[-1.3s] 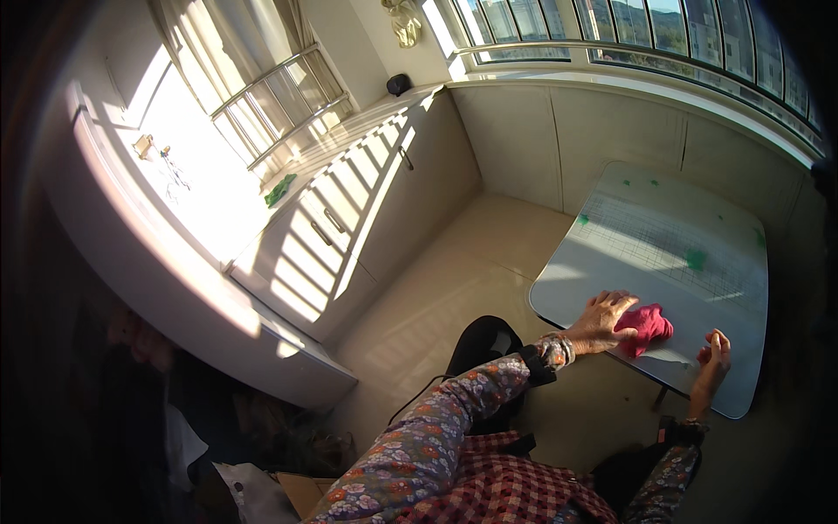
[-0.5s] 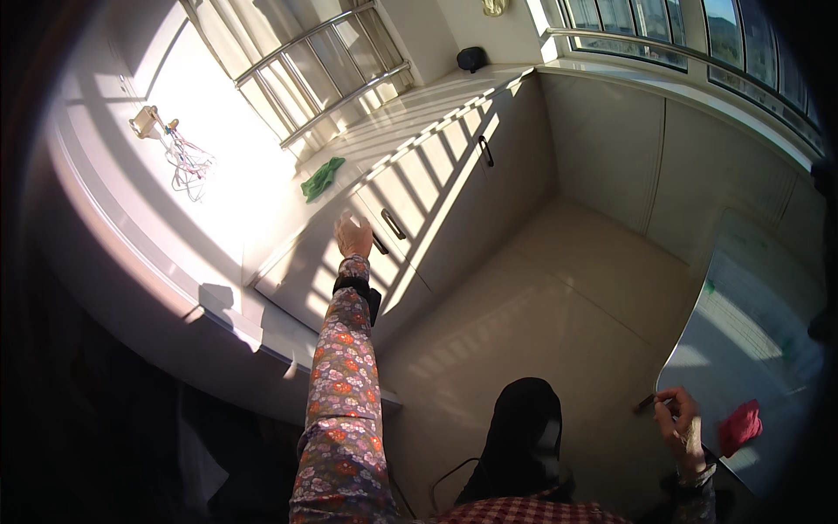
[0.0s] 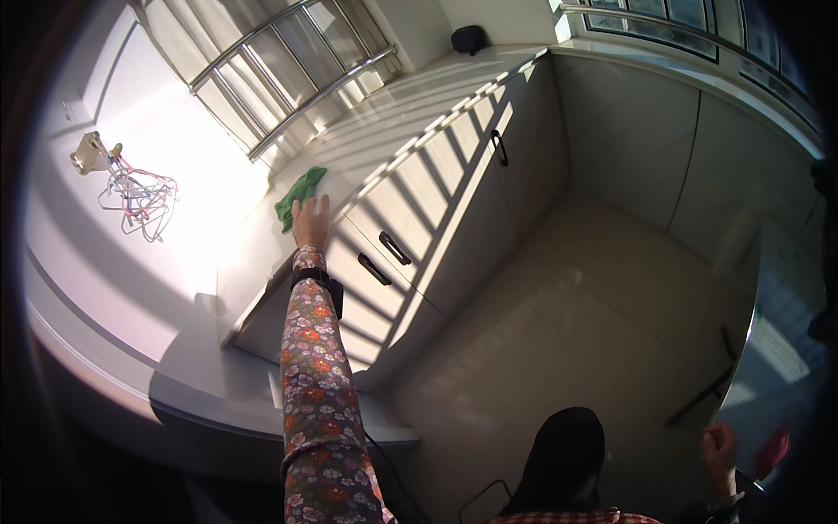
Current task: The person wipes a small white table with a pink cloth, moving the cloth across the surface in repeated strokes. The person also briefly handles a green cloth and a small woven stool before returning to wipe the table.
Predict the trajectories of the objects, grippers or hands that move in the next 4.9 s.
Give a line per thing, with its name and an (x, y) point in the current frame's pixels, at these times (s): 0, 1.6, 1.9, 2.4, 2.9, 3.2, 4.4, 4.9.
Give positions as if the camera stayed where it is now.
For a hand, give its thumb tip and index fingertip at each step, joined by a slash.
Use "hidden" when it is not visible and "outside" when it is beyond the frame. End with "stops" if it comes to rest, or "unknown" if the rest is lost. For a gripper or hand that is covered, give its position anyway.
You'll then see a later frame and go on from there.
pink cloth: (773, 452) (773, 452) (773, 452) (773, 452) (769, 430) hidden hidden (721, 364)
left hand: (327, 198)/(312, 197) (625, 477)/(631, 465) (652, 479)/(657, 465) (639, 475)/(643, 463) (628, 458)/(630, 449) (620, 452)/(623, 445) (630, 454)/(633, 452) (622, 456)/(626, 454)

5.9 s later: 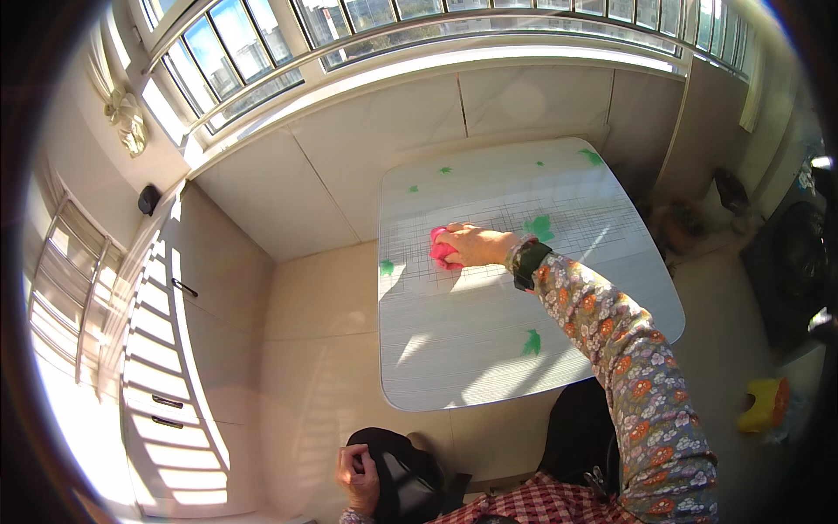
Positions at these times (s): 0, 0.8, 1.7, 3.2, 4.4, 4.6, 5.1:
pink cloth: (444, 248) (621, 219) (551, 344) (648, 331) (673, 308) (665, 276) (680, 307)
right hand: (446, 261)/(441, 247) (623, 227)/(622, 208) (558, 365)/(551, 343) (647, 352)/(650, 324) (668, 319)/(676, 294) (662, 277)/(666, 257) (677, 305)/(681, 287)

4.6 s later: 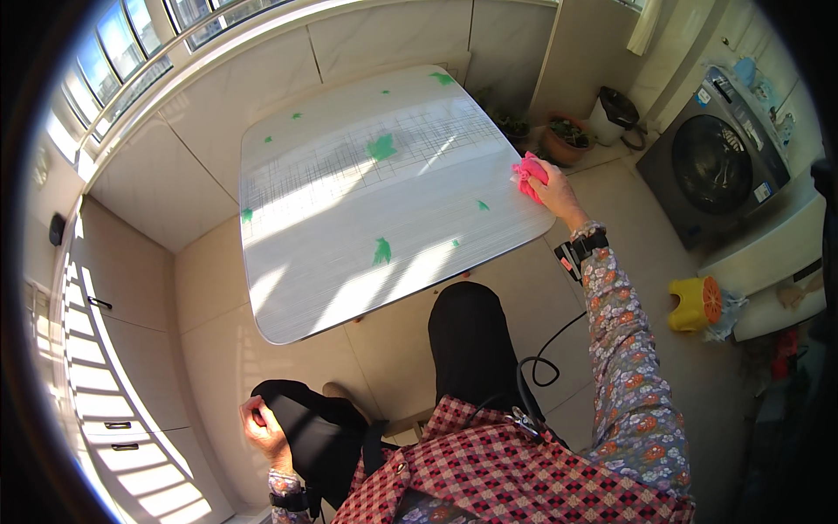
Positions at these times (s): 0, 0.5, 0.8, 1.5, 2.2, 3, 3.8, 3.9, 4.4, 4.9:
pink cloth: (530, 176) (555, 205) (533, 221) (262, 322) (267, 314) (401, 188) (441, 206) (447, 206) (493, 212) (499, 216)
small woven wooden stool: (411, 427) (411, 427) (411, 427) (411, 427) (411, 427) (411, 427) (411, 427) (409, 432) (395, 426) (364, 432)
left hand: (258, 403)/(260, 400) (261, 402)/(262, 400) (266, 402)/(266, 398) (267, 409)/(264, 406) (267, 408)/(265, 407) (261, 407)/(259, 404) (387, 411)/(384, 410) (406, 420)/(404, 423) (412, 465)/(421, 466) (365, 471)/(373, 474)
right hand: (528, 177)/(529, 158) (550, 203)/(553, 186) (528, 231)/(531, 205) (278, 331)/(259, 318) (271, 322)/(268, 308) (398, 193)/(401, 178) (447, 214)/(440, 192) (455, 216)/(447, 193) (499, 223)/(491, 208) (508, 223)/(496, 203)

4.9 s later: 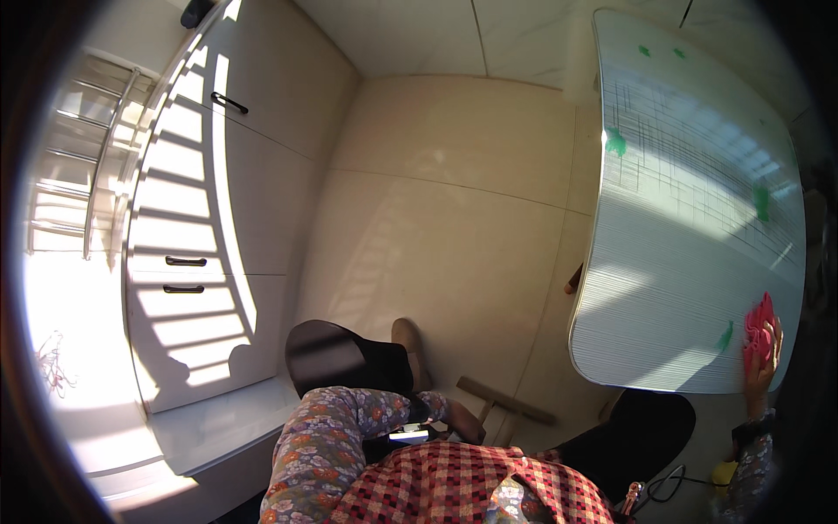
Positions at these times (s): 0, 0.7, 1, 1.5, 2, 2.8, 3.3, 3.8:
pink cloth: (759, 335) (648, 298) (652, 285) (612, 254) (598, 146) (626, 60) (625, 77) (605, 203)
small woven wooden stool: (500, 411) (345, 443) stops
left hand: (474, 451)/(471, 447) (478, 342)/(490, 330) (443, 309)/(463, 299) (392, 270)/(401, 266) (355, 247)/(369, 242) (375, 242)/(392, 237) (401, 245)/(418, 242) (416, 247)/(428, 242)
right hand: (759, 347)/(766, 324) (644, 320)/(655, 286) (636, 304)/(655, 261) (599, 285)/(609, 238) (594, 174)/(591, 139) (623, 80)/(622, 58) (626, 95)/(629, 81) (603, 241)/(602, 206)

